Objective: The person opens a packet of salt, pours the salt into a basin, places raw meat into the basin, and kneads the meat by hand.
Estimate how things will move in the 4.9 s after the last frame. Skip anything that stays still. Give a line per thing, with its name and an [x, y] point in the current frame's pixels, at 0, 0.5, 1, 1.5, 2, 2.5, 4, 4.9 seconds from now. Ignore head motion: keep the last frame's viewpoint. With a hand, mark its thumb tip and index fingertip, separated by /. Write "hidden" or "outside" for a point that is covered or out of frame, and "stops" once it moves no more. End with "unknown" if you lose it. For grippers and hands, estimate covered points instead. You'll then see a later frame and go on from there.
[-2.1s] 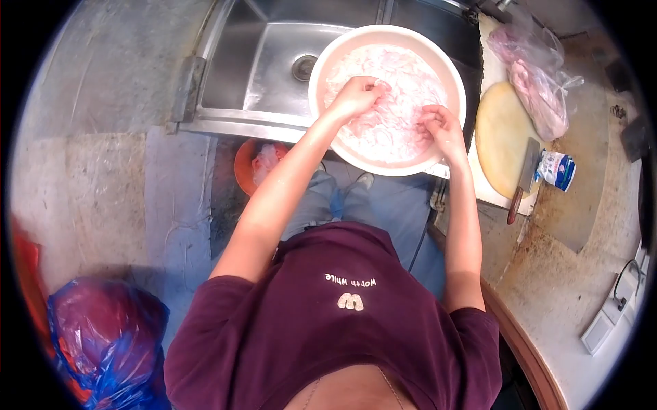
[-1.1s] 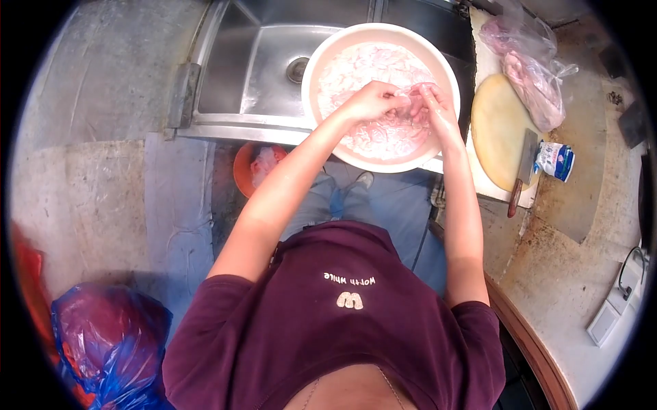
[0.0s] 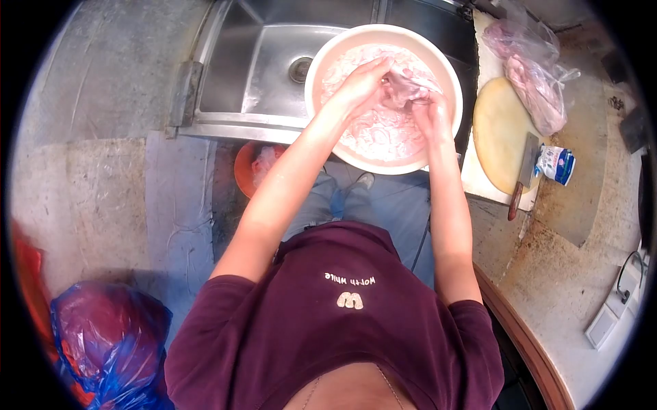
small white scrap of fat: hidden hidden hidden hidden hidden [397, 92] [229, 96] [196, 184]
left hand: [389, 60]/[402, 66] [395, 67]/[397, 81] [404, 88]/[406, 83] [403, 81]/[407, 91] [412, 97]/[411, 99] [391, 91]/[390, 93] [224, 101]/[239, 82] [193, 191]/[198, 190]
right hand: [421, 90]/[410, 72] [425, 85]/[415, 76] [438, 82]/[437, 82] [440, 78]/[434, 74] [437, 82]/[435, 80] [441, 83]/[438, 80] [234, 102]/[230, 101] [202, 186]/[199, 182]

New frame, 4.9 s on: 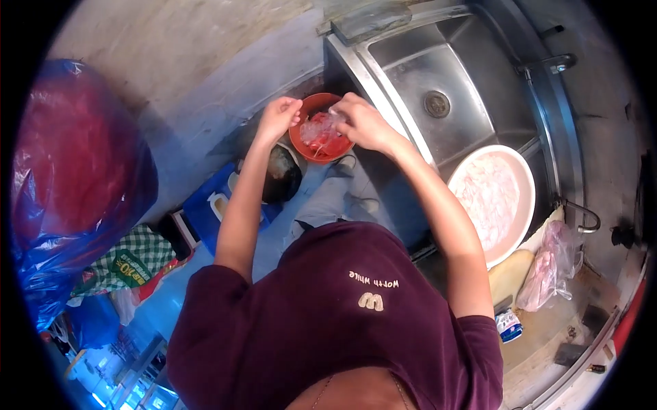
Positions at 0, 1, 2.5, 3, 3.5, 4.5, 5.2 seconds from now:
small white scrap of fat: [332, 112] [325, 87] hidden hidden hidden hidden hidden
left hand: [300, 101]/[301, 104] [295, 107]/[299, 103] [493, 192]/[491, 191] [496, 164]/[493, 163] [359, 126]/[353, 111] [462, 198]/[481, 162] [499, 207]/[497, 190]
right hand: [337, 122]/[334, 112] [328, 89]/[328, 82] [491, 209]/[500, 197] [495, 210]/[498, 204] [486, 198]/[492, 192] [486, 225]/[510, 220] [495, 205]/[500, 199]

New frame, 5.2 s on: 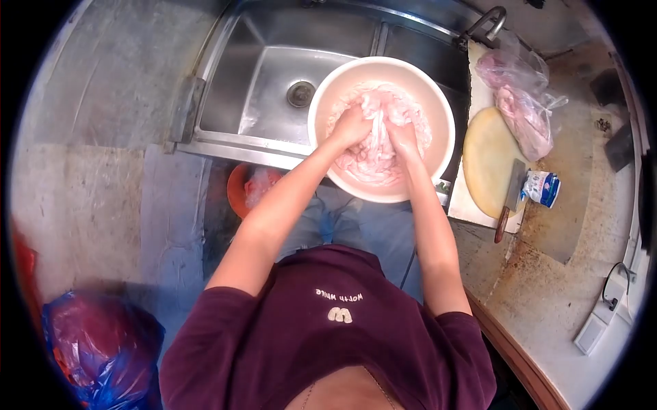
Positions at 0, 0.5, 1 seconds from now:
left hand: [381, 118]/[371, 106] [366, 116]/[359, 94] [372, 144]/[375, 124]
right hand: [382, 119]/[387, 107] [376, 103]/[385, 88] [392, 140]/[391, 119]

